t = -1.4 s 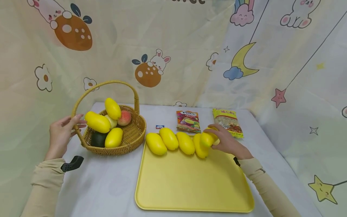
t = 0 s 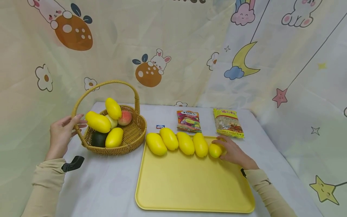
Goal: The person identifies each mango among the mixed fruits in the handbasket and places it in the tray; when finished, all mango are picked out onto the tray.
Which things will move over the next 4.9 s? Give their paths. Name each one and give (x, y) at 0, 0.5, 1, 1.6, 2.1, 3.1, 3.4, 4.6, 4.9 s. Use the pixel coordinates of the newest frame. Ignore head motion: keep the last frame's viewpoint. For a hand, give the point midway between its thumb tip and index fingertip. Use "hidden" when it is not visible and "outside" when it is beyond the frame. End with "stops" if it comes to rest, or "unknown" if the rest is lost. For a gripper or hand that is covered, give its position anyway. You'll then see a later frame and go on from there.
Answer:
right hand: (219, 151) (218, 150) (219, 149) (217, 144) (198, 139) (148, 136) (136, 135) (118, 138) (116, 139)

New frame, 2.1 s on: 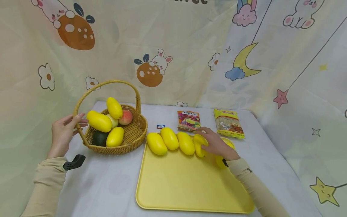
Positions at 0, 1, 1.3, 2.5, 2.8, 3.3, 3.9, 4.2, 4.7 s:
right hand: (199, 140) (148, 135) (137, 135) (119, 137) (117, 138) (113, 139) (111, 140) (110, 141) (113, 140)

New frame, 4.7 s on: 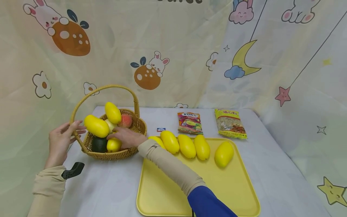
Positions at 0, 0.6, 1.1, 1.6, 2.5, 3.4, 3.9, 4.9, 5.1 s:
yellow mango: (114, 143) (117, 141) (120, 137) (126, 136) (151, 161) (155, 178) (153, 180) (148, 177) (148, 177)
right hand: (112, 145) (116, 142) (119, 139) (125, 139) (150, 166) (154, 183) (153, 184) (151, 166) (145, 159)

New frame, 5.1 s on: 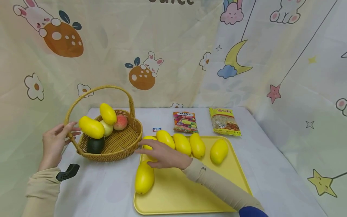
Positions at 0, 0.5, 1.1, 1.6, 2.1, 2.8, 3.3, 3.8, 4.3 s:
right hand: (141, 158) (124, 141) (117, 126) (111, 118) (105, 113) (102, 114) (103, 117) (103, 119) (106, 122)

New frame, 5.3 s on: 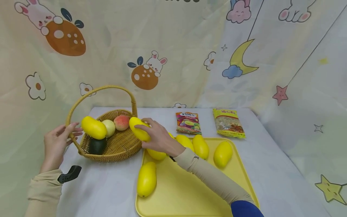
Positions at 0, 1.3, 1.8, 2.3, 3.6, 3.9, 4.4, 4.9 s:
yellow mango: (140, 129) (168, 164) (168, 173) (166, 175) (175, 171) stops
right hand: (139, 135) (169, 169) (169, 178) (167, 180) (151, 154) (136, 145) (117, 134) (106, 127)

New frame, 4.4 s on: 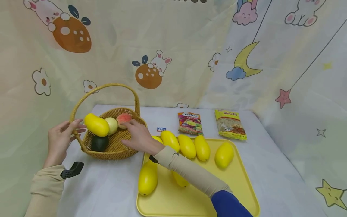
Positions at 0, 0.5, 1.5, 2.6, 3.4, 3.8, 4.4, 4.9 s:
yellow mango: (97, 125) (97, 125) (96, 125) (99, 121) (115, 122) (134, 122) (166, 130) (185, 143)
right hand: (121, 132) (109, 124) (96, 124) (99, 124) (117, 123) (136, 123) (167, 131) (186, 143)

